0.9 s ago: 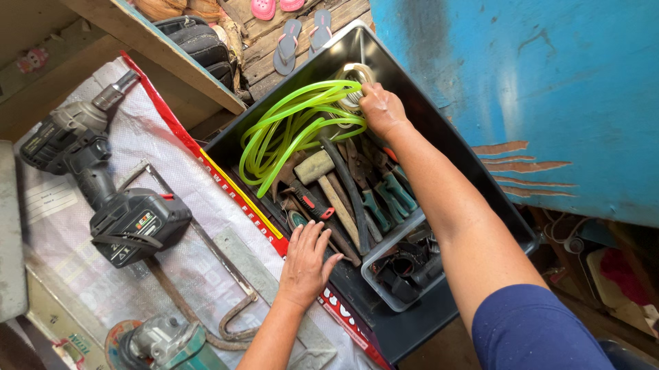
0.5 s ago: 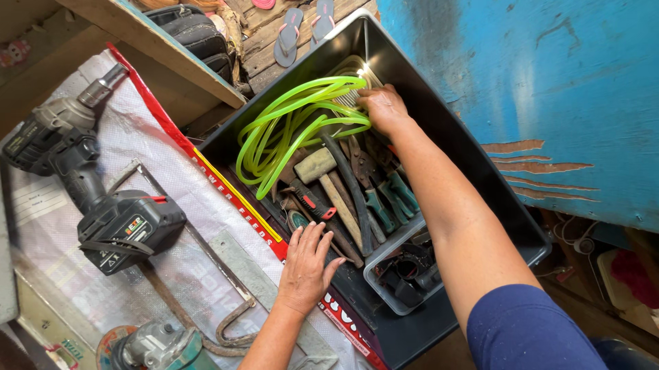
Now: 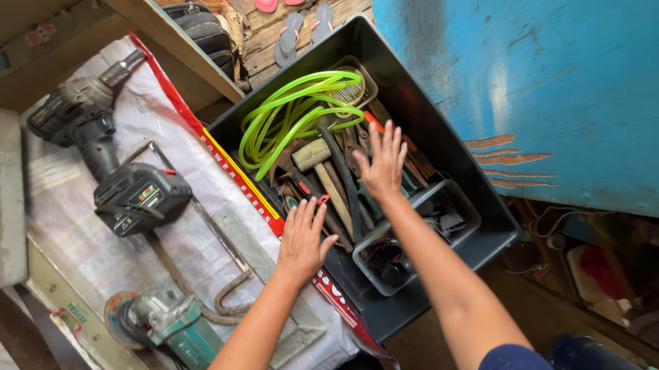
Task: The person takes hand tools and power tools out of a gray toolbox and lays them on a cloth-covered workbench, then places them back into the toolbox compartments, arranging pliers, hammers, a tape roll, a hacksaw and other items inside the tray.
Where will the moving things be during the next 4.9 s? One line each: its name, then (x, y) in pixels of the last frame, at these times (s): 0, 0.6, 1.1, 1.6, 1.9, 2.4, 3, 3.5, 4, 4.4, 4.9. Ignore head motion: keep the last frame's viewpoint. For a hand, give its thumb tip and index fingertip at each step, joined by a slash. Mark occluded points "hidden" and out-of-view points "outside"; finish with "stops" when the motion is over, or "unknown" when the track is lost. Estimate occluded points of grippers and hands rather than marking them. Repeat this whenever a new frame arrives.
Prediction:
metal try square: (259, 263) (259, 263) (259, 263) (259, 263) (259, 263) (259, 263) (273, 269) (277, 264) (278, 265) (280, 260) (349, 242)
left hand: (338, 236)/(323, 203) (318, 246)/(285, 209) (208, 327)/(156, 300) outside/(100, 362) outside/(119, 359) outside/(121, 355) outside/(127, 356) outside/(163, 337) (201, 359)/(157, 326) (217, 364)/(182, 332) outside/(284, 324)
right hand: (355, 152)/(375, 122) (328, 209)/(346, 176) (212, 297)/(216, 253) (166, 355)/(155, 322) (182, 350)/(179, 318) (209, 337)/(208, 303) (263, 338)/(271, 300) (283, 330)/(297, 307) (286, 324)/(297, 301) (287, 332)/(302, 302) (323, 299)/(350, 278)

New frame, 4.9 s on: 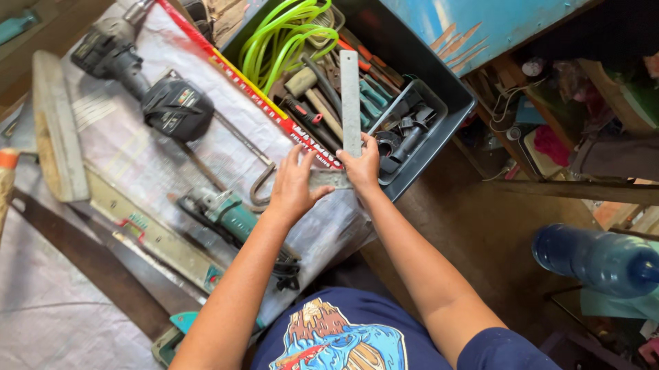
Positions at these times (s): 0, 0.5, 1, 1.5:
metal try square: (351, 118) (381, 88) (371, 94) (375, 89)
left hand: (328, 188)/(312, 151) (339, 131)/(341, 132) (322, 117)/(322, 119) (327, 120)/(333, 120)
right hand: (338, 152)/(357, 134) (351, 125)/(371, 119) (366, 138)/(374, 133) (360, 127)/(358, 131)

